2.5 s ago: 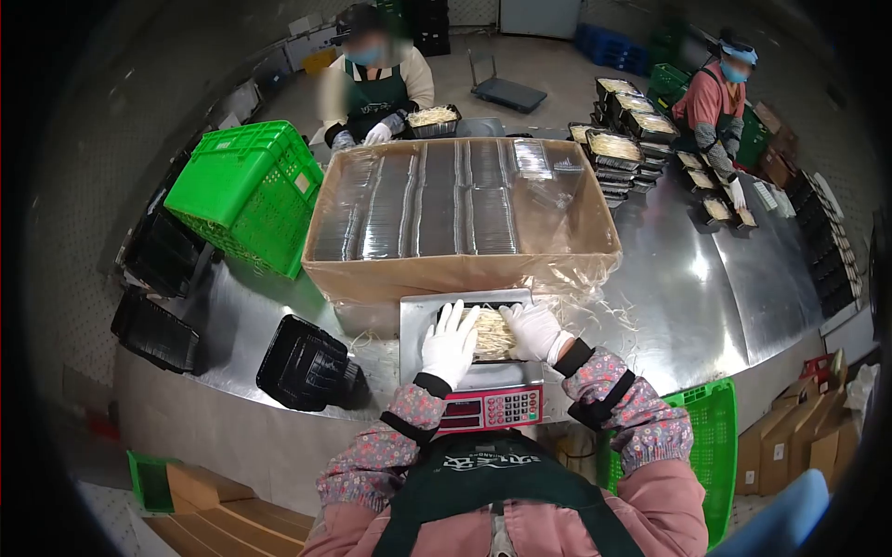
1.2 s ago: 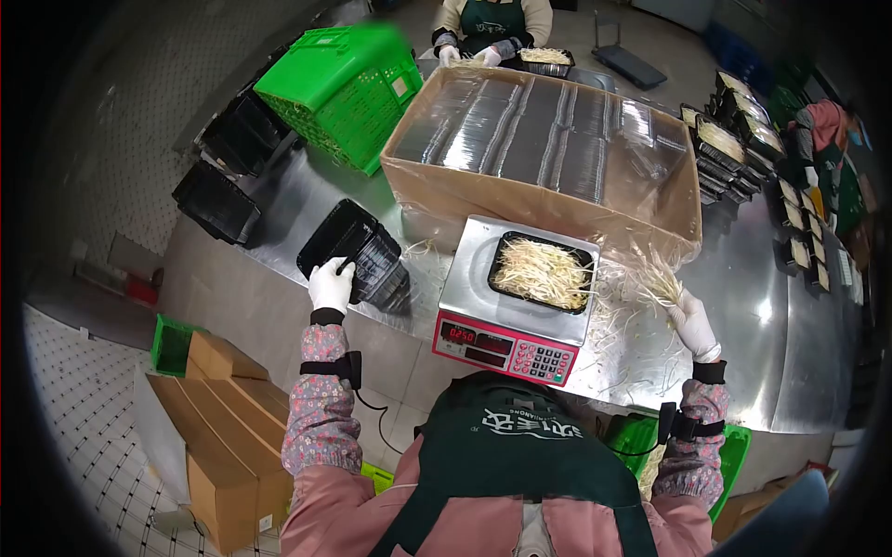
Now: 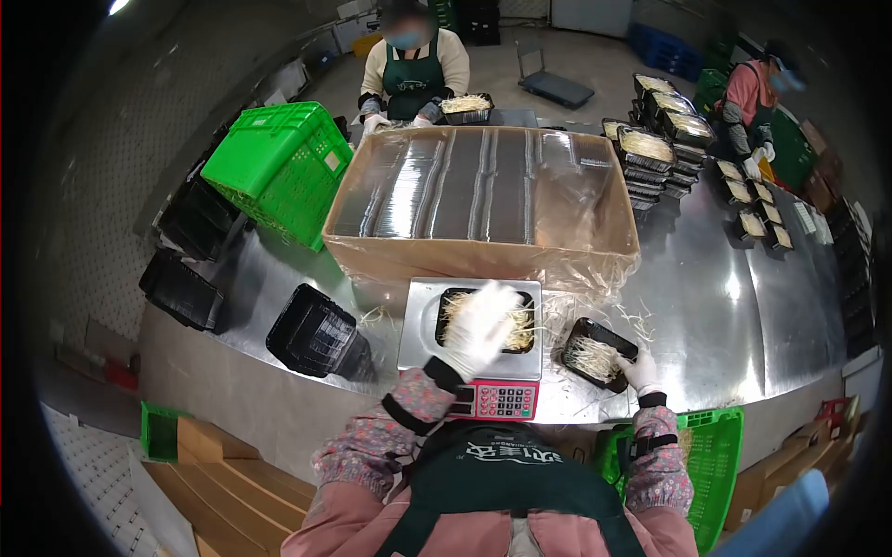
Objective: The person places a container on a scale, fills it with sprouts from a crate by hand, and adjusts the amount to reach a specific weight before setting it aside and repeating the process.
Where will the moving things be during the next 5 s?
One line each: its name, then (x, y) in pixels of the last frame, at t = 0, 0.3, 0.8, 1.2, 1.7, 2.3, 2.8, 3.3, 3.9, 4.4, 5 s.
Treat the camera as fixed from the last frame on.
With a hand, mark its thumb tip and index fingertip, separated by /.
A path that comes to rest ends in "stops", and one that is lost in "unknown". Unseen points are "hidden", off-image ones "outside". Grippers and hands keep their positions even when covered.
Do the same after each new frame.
clear plastic lid: hidden hidden hidden hidden hidden hidden hidden (562, 198) (468, 314) (483, 319) (487, 321)
left hand: (507, 323)/(514, 297) (474, 314)/(478, 294) (470, 316)/(476, 299) (468, 317)/(475, 297) (478, 322)/(478, 295) (497, 329)/(500, 296) (507, 327)/(505, 301) (434, 313)/(434, 296) (435, 312)/(434, 295) (448, 301)/(446, 299) (445, 343)/(444, 339)
right hand: (623, 357)/(639, 340) (495, 322)/(503, 291) (520, 323)/(526, 314) (569, 319)/(575, 318) (494, 320)/(503, 301) (534, 314)/(543, 291) (511, 275)/(521, 249) (566, 193)/(571, 197) (532, 326)/(544, 280) (524, 299)/(529, 295) (526, 344)/(535, 341)

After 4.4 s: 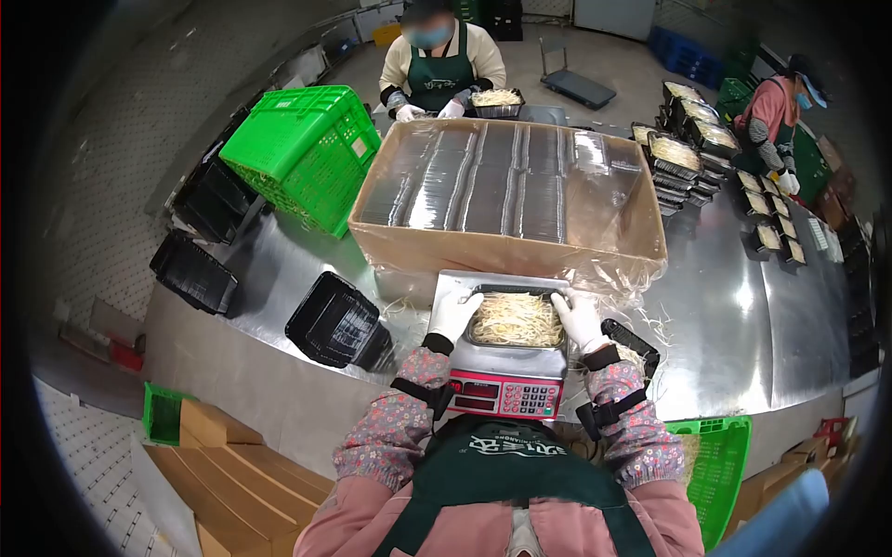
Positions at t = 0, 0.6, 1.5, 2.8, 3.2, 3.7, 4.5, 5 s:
black plastic tray: (516, 317) (518, 320) (715, 321) (737, 286) stops
black plastic tray: (332, 320) (332, 320) (332, 320) (321, 267) (520, 238) (537, 228) (644, 290) (668, 325)
clear plastic lid: (516, 316) (519, 318) (716, 320) (738, 284) stops
left hand: (478, 295)/(475, 294) (475, 338)/(474, 334) (559, 312)/(562, 300) (343, 291)/(331, 290) (517, 280)/(522, 269) (528, 278)/(528, 270) (622, 324)/(631, 316) (662, 342)/(669, 330)
right hand: (554, 298)/(558, 293) (557, 343)/(565, 340) (705, 340)/(707, 340) (708, 323)/(701, 317) (713, 431)/(714, 422) (453, 380)/(452, 346) (580, 394)/(606, 370) outside

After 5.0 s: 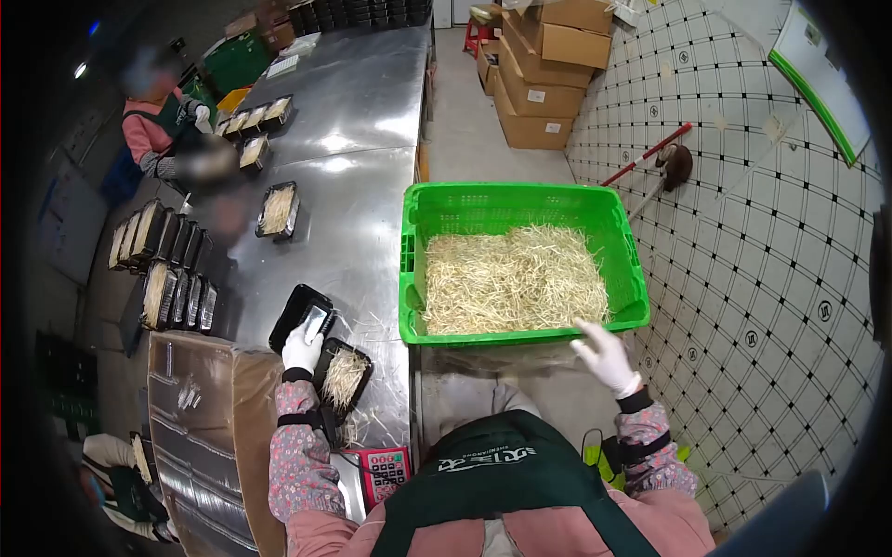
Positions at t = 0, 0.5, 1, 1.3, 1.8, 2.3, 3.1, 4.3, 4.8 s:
left hand: (316, 334)/(306, 322) (459, 282)/(445, 250) (452, 262)/(449, 237) (454, 265)/(450, 236) (462, 293)/(457, 290) (468, 343)/(461, 310) (465, 315)/(475, 296) (430, 244)/(427, 229) (316, 395)/(287, 397)
right hand: (576, 345)/(579, 322) (518, 257)/(522, 228) (479, 260)/(482, 237) (471, 256)/(479, 236) (497, 310)/(479, 289) (512, 320)/(492, 295) (484, 262)/(486, 256) (469, 279)/(470, 253) (465, 310)/(454, 272)

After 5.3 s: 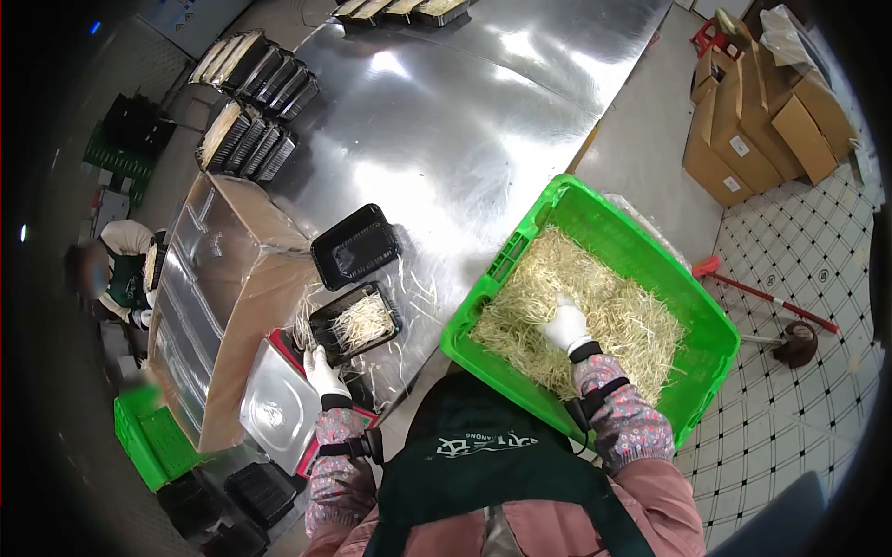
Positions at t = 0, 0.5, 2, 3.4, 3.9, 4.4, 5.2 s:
black plastic tray: (354, 322) (357, 322) (269, 415) (261, 420) (254, 430) (264, 418) (263, 421)
handful of bean sprouts: (555, 306) (586, 331) (260, 433) (253, 431) (253, 431) (264, 417) (261, 429)
left hand: (319, 347)/(306, 349) (324, 344)/(323, 341) (268, 431)/(248, 416) (253, 434)/(234, 424) (258, 452)/(238, 440) (272, 432)/(252, 415) (257, 450)/(241, 437)
right hand: (538, 327)/(557, 293) (580, 339)/(590, 315) (279, 441)/(250, 417) (221, 409)/(223, 398) (247, 420)/(230, 400) (280, 414)/(267, 403) (259, 417)/(254, 405)

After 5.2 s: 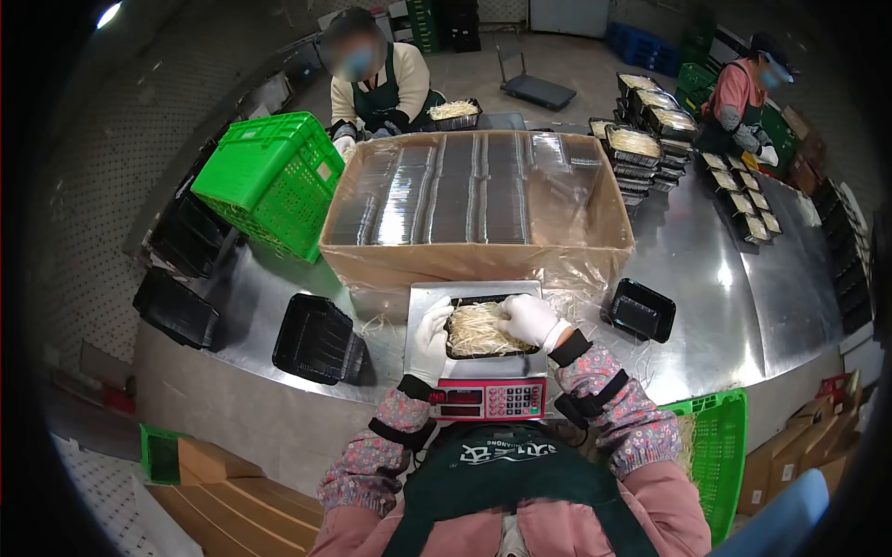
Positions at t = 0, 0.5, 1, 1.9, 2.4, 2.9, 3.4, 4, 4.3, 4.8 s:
black plastic tray: (491, 327) (494, 323) (494, 323) (494, 323) (494, 323) (491, 325) (491, 328) (548, 334) (662, 301) (721, 272)
clear plastic lid: hidden hidden hidden (553, 194) (494, 307) (491, 324) (491, 327) (551, 333) (662, 299) (723, 270)
handful of bean sprouts: (482, 330) (503, 329) (500, 327) (495, 324) (495, 324) (491, 328) (492, 331) (550, 335) (664, 300) (723, 270)
left hand: (443, 334)/(450, 311) (485, 334)/(513, 322) (510, 344)/(507, 305) (411, 359)/(405, 340) (446, 320)/(435, 295) (449, 307)/(440, 311) (449, 313)/(448, 309) (499, 346)/(488, 339) (572, 322)/(573, 306) (555, 338)/(559, 328)
right hand: (499, 322)/(500, 309) (532, 305)/(531, 289) (494, 321)/(511, 296) (559, 193)/(566, 195) (560, 303)/(560, 271) (523, 297)/(526, 286) (521, 296)/(527, 300) (592, 338)/(593, 326) (702, 311)/(698, 305) (703, 292)/(702, 294)

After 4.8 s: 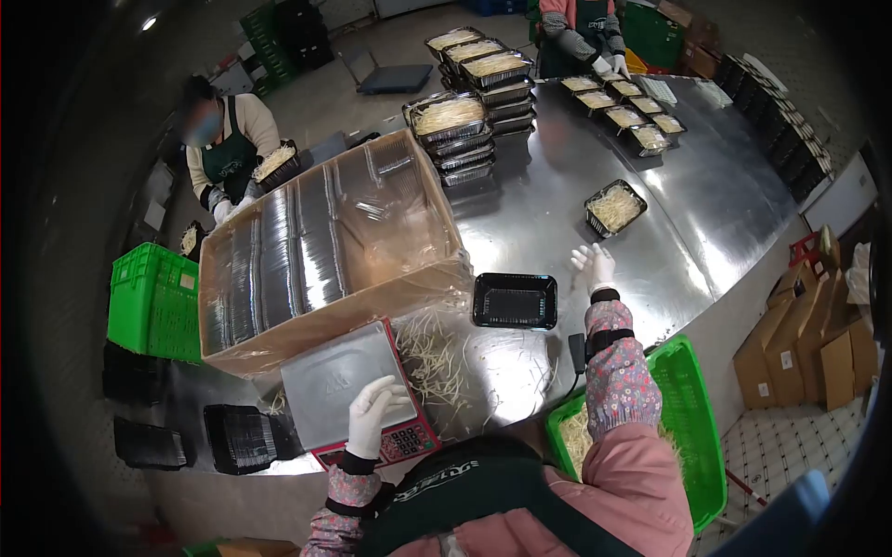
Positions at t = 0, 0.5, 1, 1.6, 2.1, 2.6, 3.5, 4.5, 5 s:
left hand: (387, 394)/(392, 378) (486, 390)/(497, 377) (609, 444)/(628, 415) (607, 415)/(632, 387) (573, 441)/(605, 418) (600, 422)/(612, 410) (604, 426)/(617, 404) (619, 370)/(624, 358) (484, 313)/(456, 293)
right hand: (593, 244)/(596, 244) (710, 356)/(710, 338) (683, 509)/(697, 503) (613, 425)/(640, 412) (593, 474)/(620, 439) (637, 440)/(645, 431) (620, 445)/(628, 432) (591, 444)/(617, 417) (606, 435)/(637, 413)

